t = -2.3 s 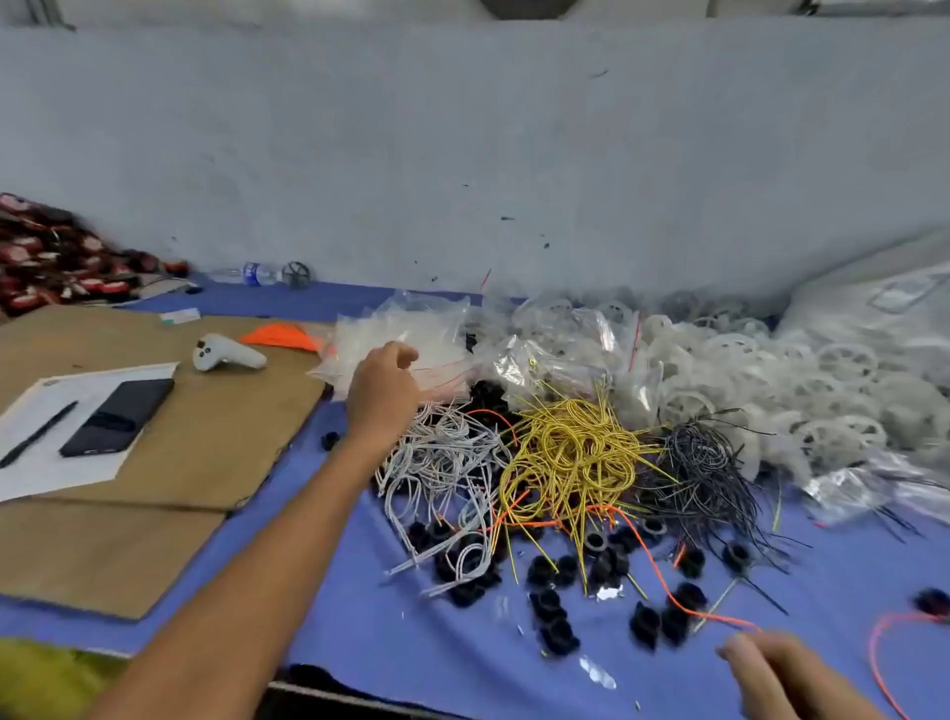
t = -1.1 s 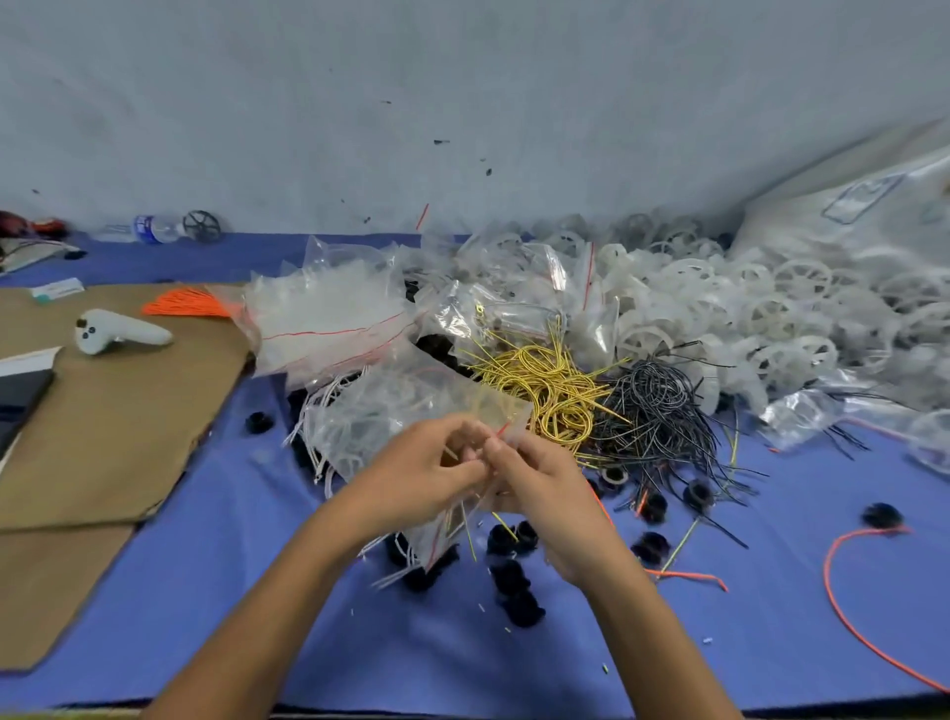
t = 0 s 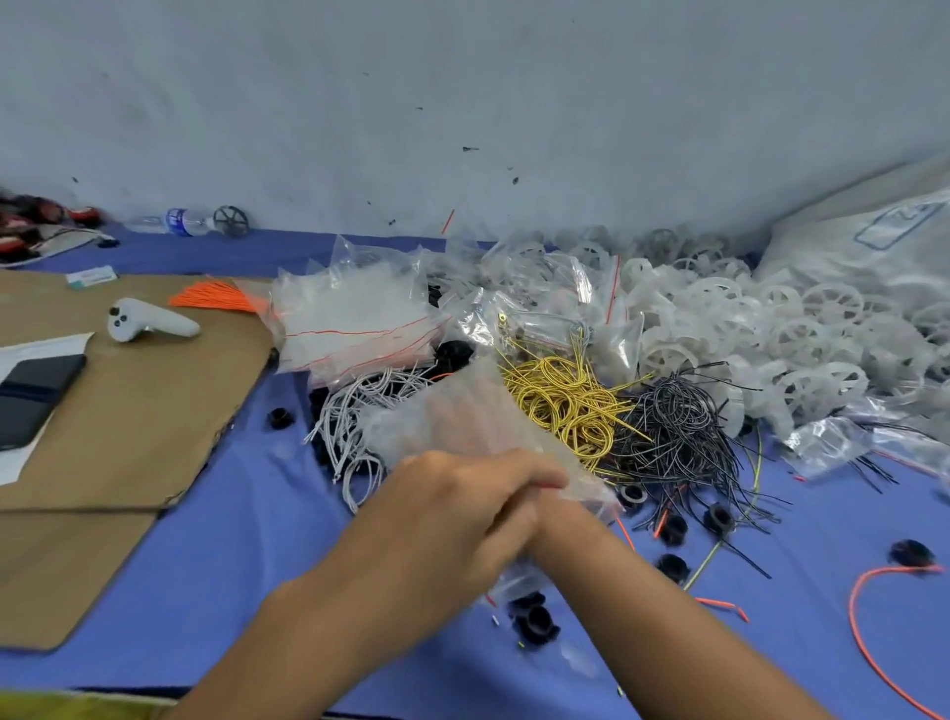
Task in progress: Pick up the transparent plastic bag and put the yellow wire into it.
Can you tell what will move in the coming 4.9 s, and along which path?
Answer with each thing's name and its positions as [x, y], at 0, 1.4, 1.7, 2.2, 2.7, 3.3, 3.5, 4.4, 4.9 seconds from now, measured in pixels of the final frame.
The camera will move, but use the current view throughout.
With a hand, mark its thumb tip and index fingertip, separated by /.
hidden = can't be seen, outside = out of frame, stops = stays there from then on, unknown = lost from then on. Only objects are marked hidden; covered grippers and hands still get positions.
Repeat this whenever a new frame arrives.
clear zip bag with red seal: [475, 438] [439, 408] [443, 409] [468, 405] [500, 412] [502, 409] [500, 426] [497, 413] [508, 417]
coiled yellow wire: hidden [640, 403] [654, 441] [522, 422] [500, 413] [472, 401] [471, 403] [464, 406] [453, 400]
coiled black wire: hidden hidden hidden hidden hidden hidden [672, 399] [571, 493] hidden
left hand: [542, 492]/[572, 473] [511, 410]/[517, 398] [518, 415]/[523, 402] [548, 444]/[563, 429] [566, 454]/[600, 435] [522, 426]/[537, 400] [528, 423]/[544, 400] [559, 439]/[571, 419] [583, 459]/[609, 440]

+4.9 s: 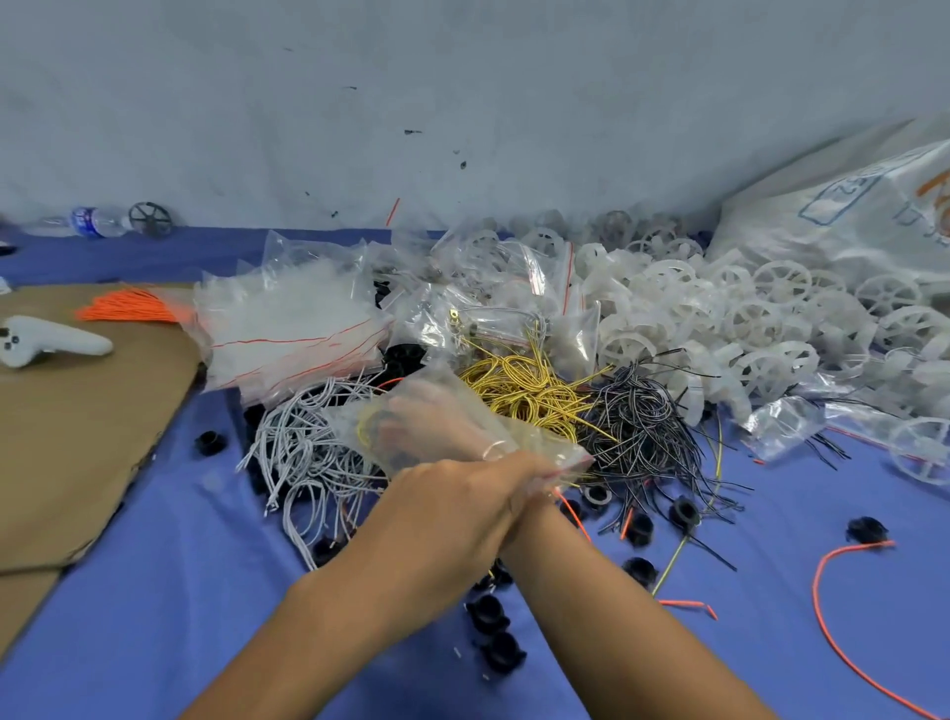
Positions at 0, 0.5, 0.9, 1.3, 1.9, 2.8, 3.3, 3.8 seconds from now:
clear zip bag with red seal: [453, 438] [480, 478] [480, 481] [482, 483] [475, 441] [483, 441] [482, 446] [483, 458]
coiled yellow wire: [389, 423] [420, 422] [438, 444] [437, 447] [432, 422] [432, 432] [433, 434] [431, 440]
folded light gray cord: hidden hidden [315, 395] [304, 297] [665, 490] [494, 460] [478, 457] [461, 454]
left hand: [537, 481]/[565, 454] [470, 444]/[492, 437] [314, 399]/[298, 386] [283, 300]/[292, 290] [589, 499]/[579, 453] [523, 569]/[551, 517] [528, 527]/[558, 494] [559, 536]/[573, 506]

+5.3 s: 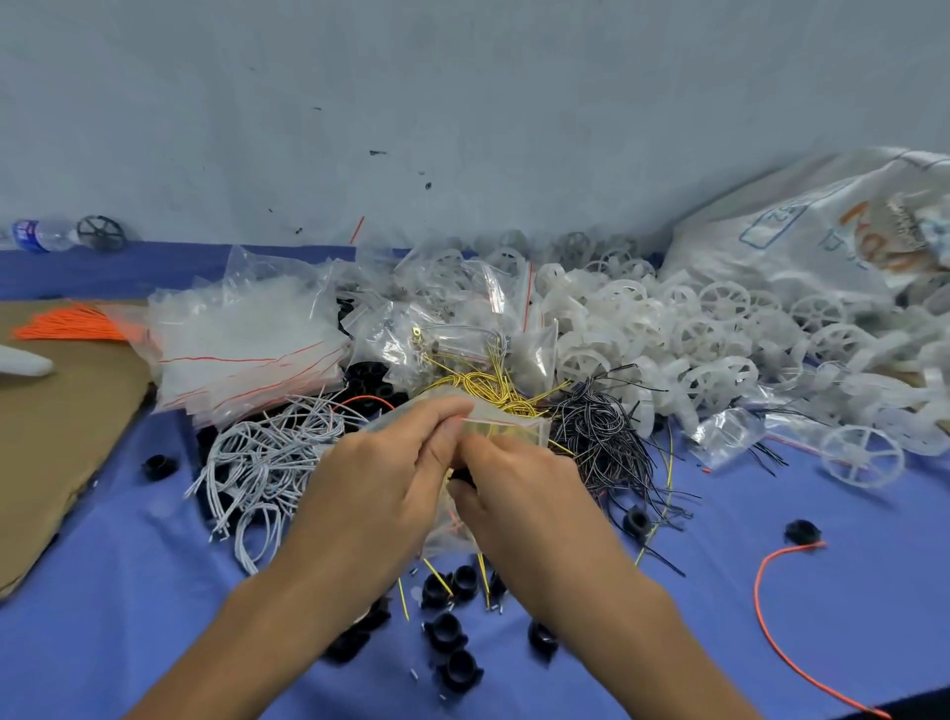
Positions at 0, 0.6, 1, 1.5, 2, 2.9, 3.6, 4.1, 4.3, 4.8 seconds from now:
clear zip bag with red seal: [460, 453] [456, 464] [463, 459] [469, 463] [448, 446] [456, 470] [464, 476] [468, 476] [473, 498] [473, 498]
white plastic wheel: hidden hidden [609, 312] [639, 360] [459, 447] hidden hidden hidden hidden hidden
white plastic wheel: hidden hidden hidden hidden hidden [592, 360] [670, 338] [648, 337] [633, 332] [639, 340]
looped black wire: hidden hidden hidden hidden hidden hidden [629, 347] [615, 343] [594, 347] [585, 363]
left hand: [463, 429]/[484, 405] [453, 419]/[478, 404] [455, 417]/[480, 402] [459, 409]/[478, 383] [499, 471]/[512, 444] [447, 422]/[469, 383] [463, 424]/[481, 388] [494, 445]/[491, 401] [519, 366]/[520, 381] [580, 344]/[579, 363]
right hand: [459, 481]/[449, 453] [601, 327]/[585, 304] [613, 337]/[599, 323] [666, 385]/[637, 378] [493, 485]/[480, 502] [600, 354]/[598, 351] [673, 311]/[675, 309] [655, 307]/[663, 306] [636, 309]/[642, 302] [640, 327]/[643, 325]

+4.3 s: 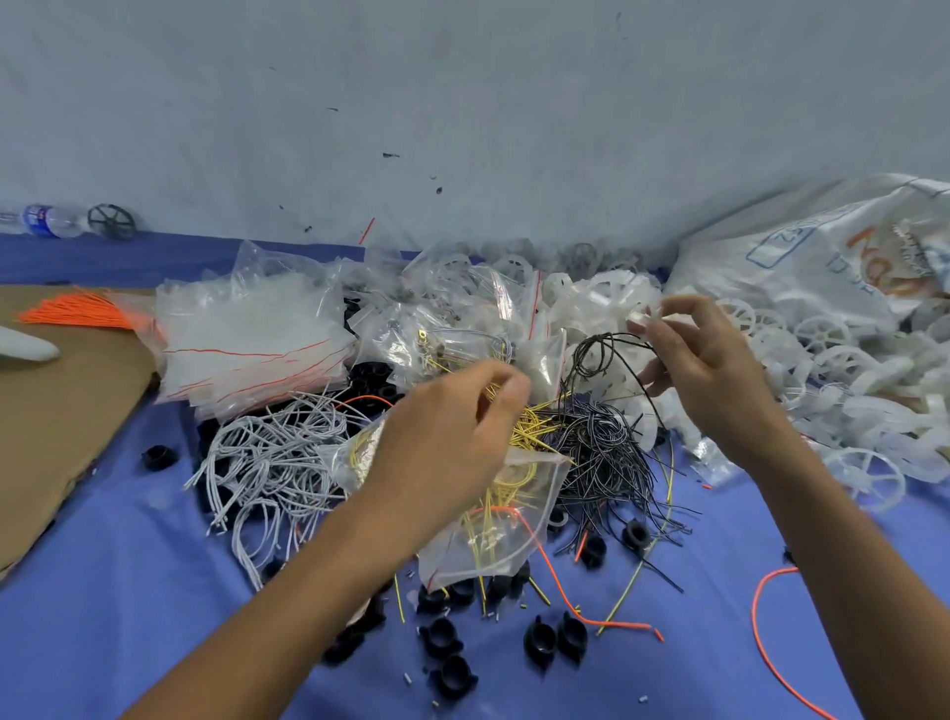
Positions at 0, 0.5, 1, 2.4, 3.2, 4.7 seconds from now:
clear zip bag with red seal: [472, 502] [472, 502] [472, 502] [453, 484] [446, 505] [457, 483]
white plastic wheel: [641, 344] [647, 353] [726, 383] [459, 464] [427, 447] [420, 441]
looped black wire: [601, 358] [592, 373] [582, 419] hidden hidden hidden
left hand: [529, 373]/[528, 388] [587, 354]/[585, 373] [544, 342]/[534, 352] [493, 506]/[523, 466] [418, 590]/[419, 589] [490, 496]/[501, 470]
right hand: [646, 322]/[652, 315] [648, 340]/[651, 338] [745, 378]/[732, 371] [495, 582]/[465, 568] [551, 497]/[517, 490] [667, 324]/[673, 319]

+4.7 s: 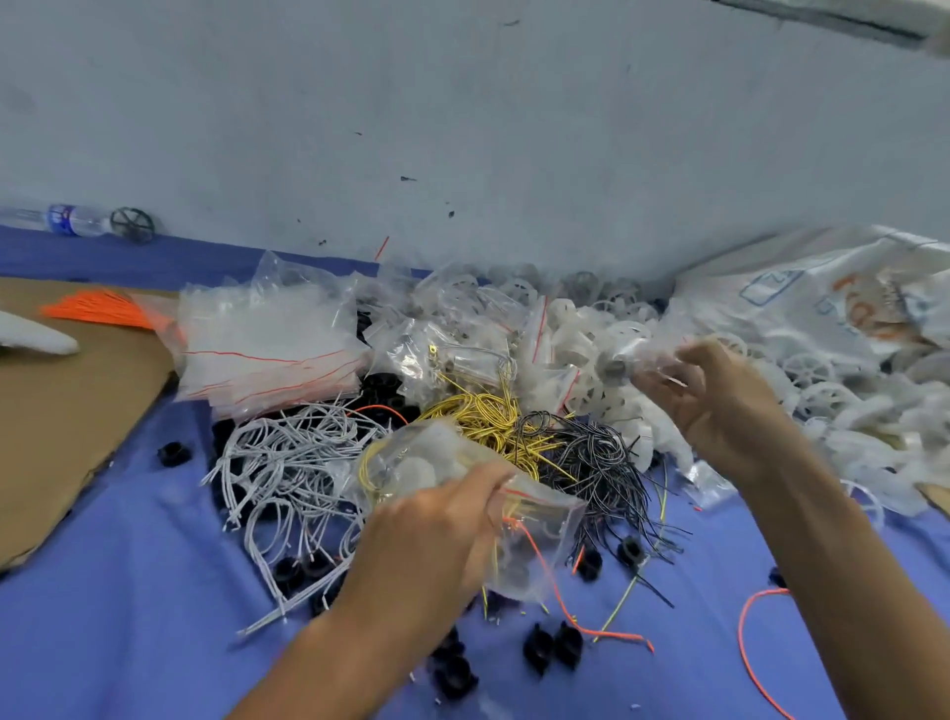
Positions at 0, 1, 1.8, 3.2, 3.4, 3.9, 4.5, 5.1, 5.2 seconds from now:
clear zip bag with red seal: [472, 490] [473, 504] [504, 410] [507, 513] [511, 514] [500, 509] [501, 509] [505, 519] [503, 519]
coiled yellow wire: [378, 465] [378, 471] [441, 513] [447, 582] [449, 583] [445, 578] stops
black plastic ring: hidden hidden [474, 520] [482, 616] stops
white plastic wheel: [411, 480] [408, 497] [470, 470] [479, 566] [480, 567] [476, 567] stops
white plastic wheel: [442, 448] [448, 458] [522, 450] [524, 550] stops
small packet of metal parts: [646, 353] [488, 519] [508, 472] [514, 561] [518, 562] [510, 557] stops
left hand: [505, 502]/[516, 479] [494, 675]/[493, 576] [437, 322]/[445, 316] [448, 405]/[457, 409] [458, 407]/[462, 403] [429, 404]/[433, 401] [462, 403]/[451, 380] [603, 408]/[590, 405] [602, 414]/[577, 413]
right hand: [670, 354]/[675, 349] [522, 545]/[517, 568] [613, 331]/[592, 331] [449, 420]/[462, 416] [453, 421]/[467, 413] [593, 428]/[591, 429] [593, 422]/[594, 416] [606, 425]/[599, 417] [609, 426]/[599, 419]

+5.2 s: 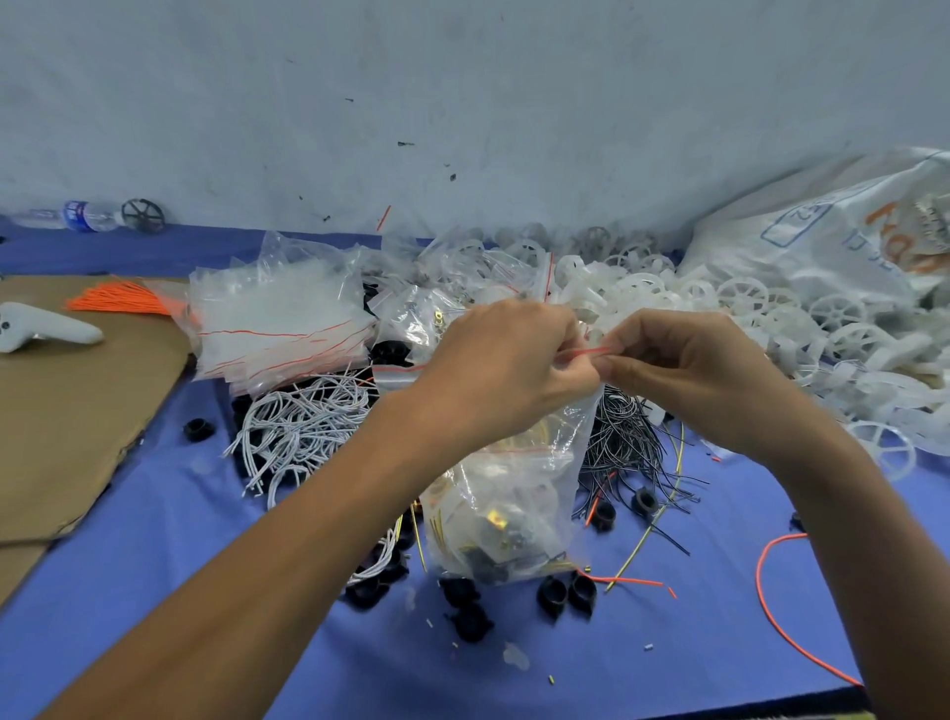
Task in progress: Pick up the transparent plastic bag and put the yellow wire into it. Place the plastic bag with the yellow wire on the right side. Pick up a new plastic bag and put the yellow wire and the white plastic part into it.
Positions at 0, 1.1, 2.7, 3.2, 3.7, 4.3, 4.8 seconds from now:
clear zip bag with red seal: hidden hidden [287, 311] hidden hidden [452, 413] [447, 432]
left hand: [597, 359]/[572, 360] [401, 379]/[389, 388] unknown
right hand: [601, 368]/[593, 363] [614, 376]/[611, 377] unknown

